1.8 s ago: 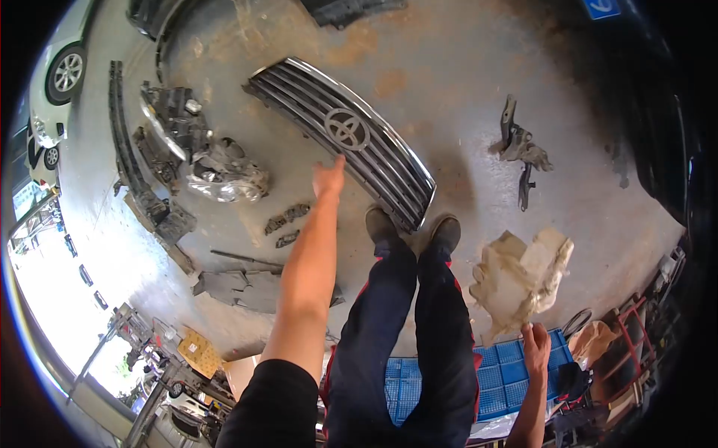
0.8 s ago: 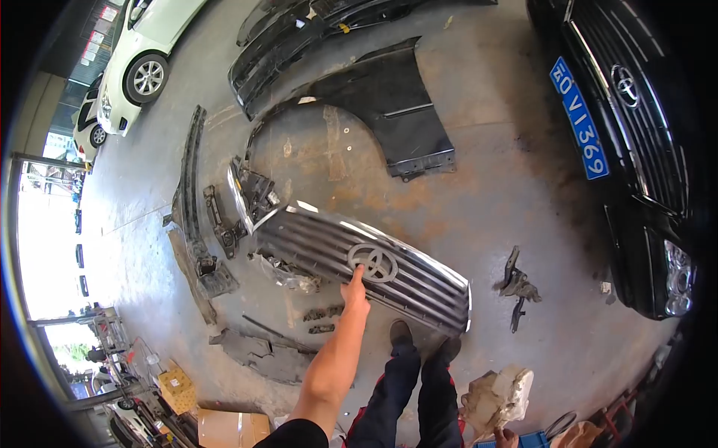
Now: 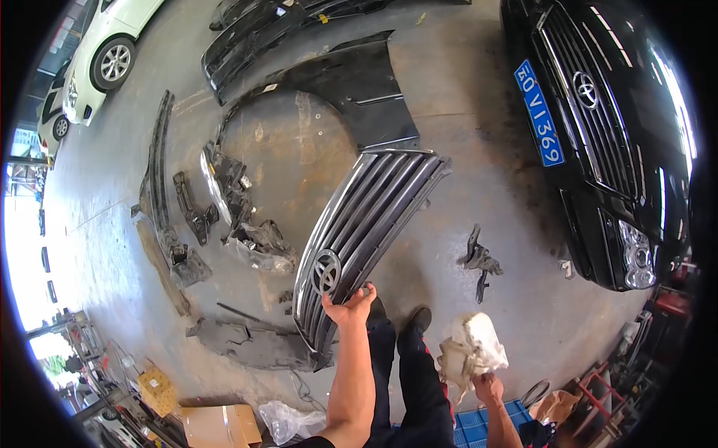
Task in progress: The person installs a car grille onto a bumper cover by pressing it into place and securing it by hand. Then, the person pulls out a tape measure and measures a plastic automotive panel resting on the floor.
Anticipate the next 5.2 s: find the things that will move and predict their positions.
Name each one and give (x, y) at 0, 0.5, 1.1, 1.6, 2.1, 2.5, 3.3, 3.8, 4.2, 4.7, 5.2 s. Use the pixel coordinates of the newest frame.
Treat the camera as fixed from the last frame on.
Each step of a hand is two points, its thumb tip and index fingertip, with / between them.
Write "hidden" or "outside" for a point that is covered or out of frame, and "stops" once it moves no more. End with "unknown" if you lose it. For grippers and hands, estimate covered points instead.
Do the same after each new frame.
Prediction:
chrome Toyota grille: (342, 246) (288, 264) (270, 270) (338, 204) (451, 18) outside outside outside outside outside outside
off-white plastic fluid reservoir: (472, 351) (388, 255) (366, 262) (370, 254) stops
yellow tape measure: hidden hidden hidden hidden (500, 59) outside outside outside outside outside outside
left hand: (326, 291)/(341, 281) (281, 315)/(291, 302) (264, 320)/(273, 307) (324, 272)/(339, 256) (418, 53)/(441, 68) outside outside outside outside outside outside
right hand: (474, 377)/(479, 383) (400, 279)/(411, 278) (373, 292)/(377, 285) (374, 234)/(372, 235) (479, 39)/(477, 53) outside outside outside outside outside outside

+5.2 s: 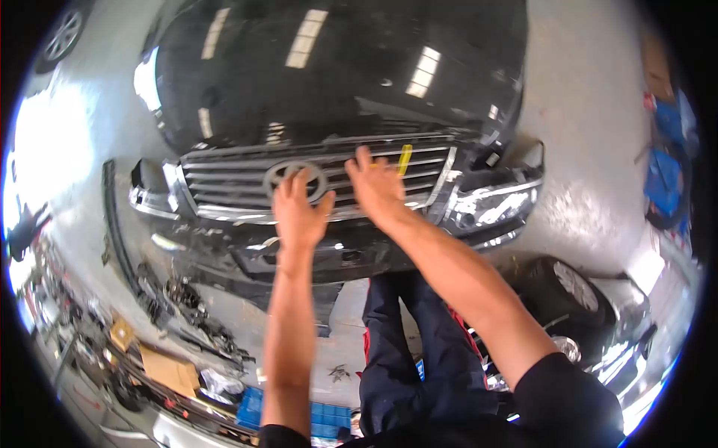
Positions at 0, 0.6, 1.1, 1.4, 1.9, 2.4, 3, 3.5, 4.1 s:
chrome Toyota grille: (309, 181) (343, 175) (355, 185) (355, 184) (363, 181) (344, 196) (347, 211) (361, 212) (297, 217)
black bumper cover: (331, 252) (331, 252) (365, 247) (362, 248) (366, 246) (367, 256) (359, 261) (356, 262) (299, 266)
yellow tape measure: (402, 166) (395, 175) (480, 164) (479, 182) (480, 194) (478, 194) (479, 214) (472, 217) (464, 216)
left hand: (329, 194)/(307, 170) (334, 189)/(334, 153) (352, 168)/(336, 136) (351, 168)/(340, 137) (335, 175)/(333, 139) (313, 205)/(297, 164) (321, 212)/(306, 171) (338, 223)/(311, 178) (371, 231)/(367, 209)
right hand: (361, 197)/(356, 164) (361, 184)/(361, 165) (473, 163)/(484, 156) (471, 160)/(472, 165) (476, 172)/(472, 166) (475, 187)/(476, 175) (473, 203)/(478, 179) (469, 197)/(474, 179) (460, 197)/(470, 180)

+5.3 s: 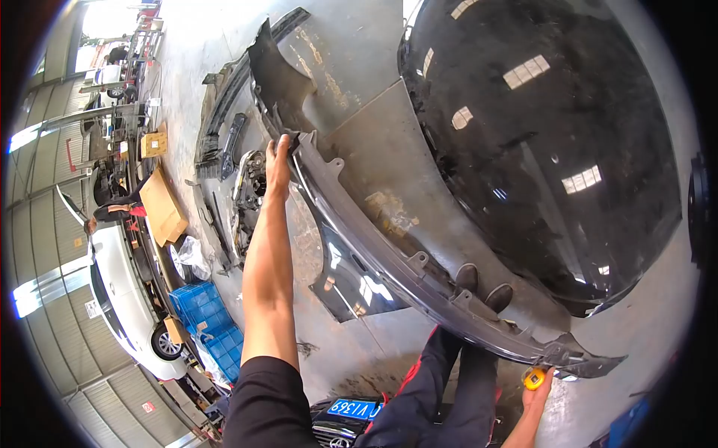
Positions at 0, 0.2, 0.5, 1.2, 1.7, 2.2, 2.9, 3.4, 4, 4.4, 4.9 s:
chrome Toyota grille: (381, 263) (373, 274) (371, 288) (376, 287) (369, 281) (374, 280) (384, 281) (394, 286) (399, 287) stops
black bumper cover: (387, 286) (372, 229) (388, 245) (386, 248) (382, 246) (387, 245) (408, 244) (426, 254) (433, 256) stops
yellow tape measure: (534, 380) (518, 386) (515, 410) hidden hidden hidden (453, 290) (524, 312) (529, 330) hidden hidden
left hand: (283, 137)/(276, 139) (299, 145)/(270, 151) (289, 168)/(273, 172) (312, 251)/(337, 242) (346, 260)/(353, 257) (353, 259)/(351, 253) (346, 257)/(358, 250) (348, 274)/(363, 263) (396, 308)/(407, 297) (398, 318)/(414, 304) (428, 326)/(432, 312)
right hand: (553, 369)/(543, 366) (532, 378)/(533, 370) (516, 401)/(518, 395) (412, 280)/(415, 279) (412, 278)/(427, 285) (414, 278)/(426, 280) (416, 279)/(432, 291) (490, 316)/(500, 320) (499, 332)/(505, 339) (498, 338)/(502, 342) (498, 338)/(502, 343)

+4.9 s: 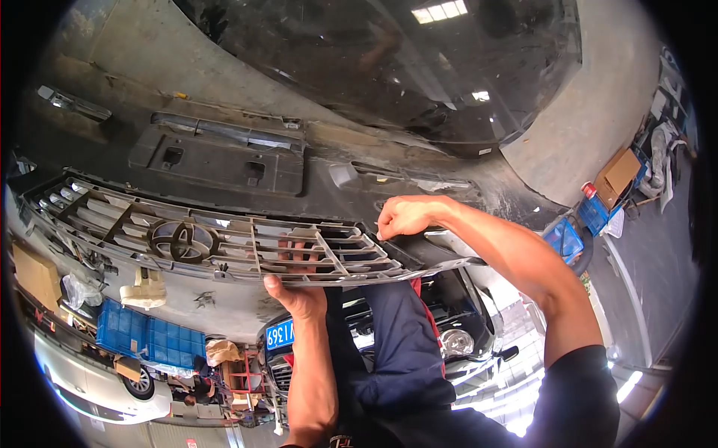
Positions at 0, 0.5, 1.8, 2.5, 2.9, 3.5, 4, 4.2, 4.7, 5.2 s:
chrome Toyota grille: (200, 242) (202, 241) (205, 242) (205, 243) (198, 244) (188, 235) (182, 233) (166, 232) (144, 229) (133, 218)
black bumper cover: (222, 161) (222, 160) (228, 160) (229, 156) (220, 159) (201, 162) (184, 167) (160, 168) (146, 190) (146, 187)
yellow tape measure: hidden hidden hidden hidden (392, 236) (331, 210) (272, 184) (246, 173) (183, 146) (129, 123)
left hand: (264, 282)/(265, 240) (264, 281)/(281, 236) (307, 272)/(329, 240) (305, 271)/(327, 238) (293, 274)/(325, 241) (223, 265)/(241, 233) (188, 251)/(204, 224) (143, 256)/(155, 217) (67, 233)/(82, 197) (65, 214)/(83, 184)
right hand: (382, 238)/(390, 239) (378, 236)/(382, 237) (377, 243)/(388, 247) (378, 251)/(388, 257) (379, 254)/(373, 244) (269, 213)/(287, 206) (261, 211)/(258, 197) (183, 187)/(188, 174) (101, 173)/(96, 162) (108, 174)/(99, 163)

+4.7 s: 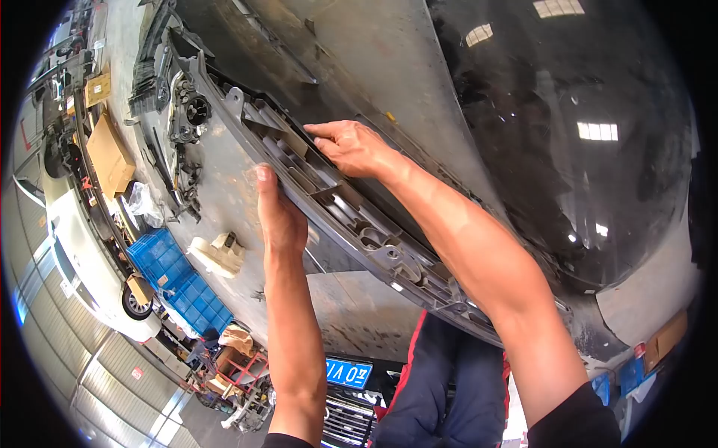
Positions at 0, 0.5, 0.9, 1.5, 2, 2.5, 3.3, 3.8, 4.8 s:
chrome Toyota grille: (348, 230) (349, 215) (336, 228) (330, 221) (309, 212) (303, 212) (304, 208) (310, 212) (348, 221)
black bumper cover: (376, 196) (386, 200) (392, 173) (386, 157) (366, 158) (366, 157) (364, 159) (363, 137) (370, 176)
yellow tape measure: (430, 180) (384, 119) (380, 124) (358, 84) (317, 84) (321, 86) (320, 67) (328, 59) (408, 112)
left hand: (252, 168)/(287, 146) (274, 149)/(306, 137) (211, 86)/(255, 87) (217, 74)/(256, 88) (213, 86)/(250, 95) (215, 83)/(247, 94) (189, 40)/(237, 81) (190, 45)/(226, 91) (230, 119)/(280, 109)
right hand: (319, 141)/(311, 125) (332, 148)/(317, 129) (326, 154)/(315, 133) (280, 111)/(284, 90) (254, 103)/(253, 89) (255, 100)/(257, 95) (257, 92)/(262, 95) (261, 88)/(264, 83) (331, 115)/(346, 117)

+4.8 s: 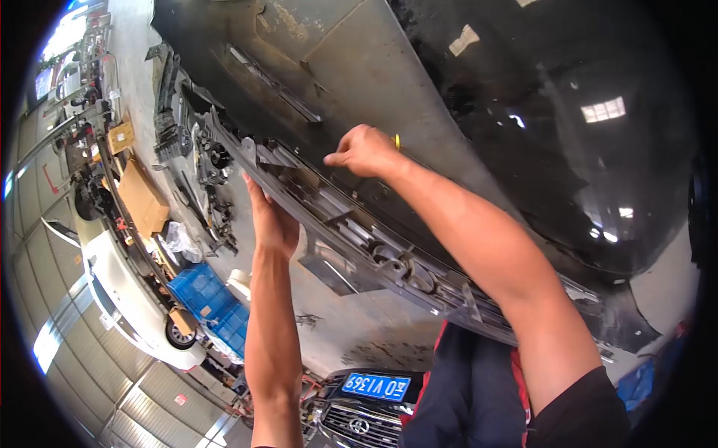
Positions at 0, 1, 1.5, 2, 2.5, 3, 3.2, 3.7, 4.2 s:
chrome Toyota grille: (359, 246) (423, 247) (519, 205) (599, 109) (602, 119) (602, 119) (602, 119) (602, 119) hidden
black bumper cover: (381, 202) (406, 249) (399, 243) (462, 172) (472, 191) stops
yellow tape measure: (396, 143) (638, 322) (620, 343) (606, 357) (595, 367) (556, 411) outside outside hidden
left hand: (243, 177)/(283, 162) (414, 259)/(454, 244) (444, 301)/(466, 292) (530, 244)/(531, 256) (519, 356)/(508, 336) (427, 440)/(425, 424) outside/(403, 437) outside outside/(370, 445)
right hand: (327, 159)/(343, 157) (584, 361)/(597, 345) (644, 330)/(648, 312) (658, 270)/(660, 243) (587, 351)/(591, 339) (543, 401)/(543, 394) (519, 440)/(514, 440) outside (291, 417)/(296, 411)

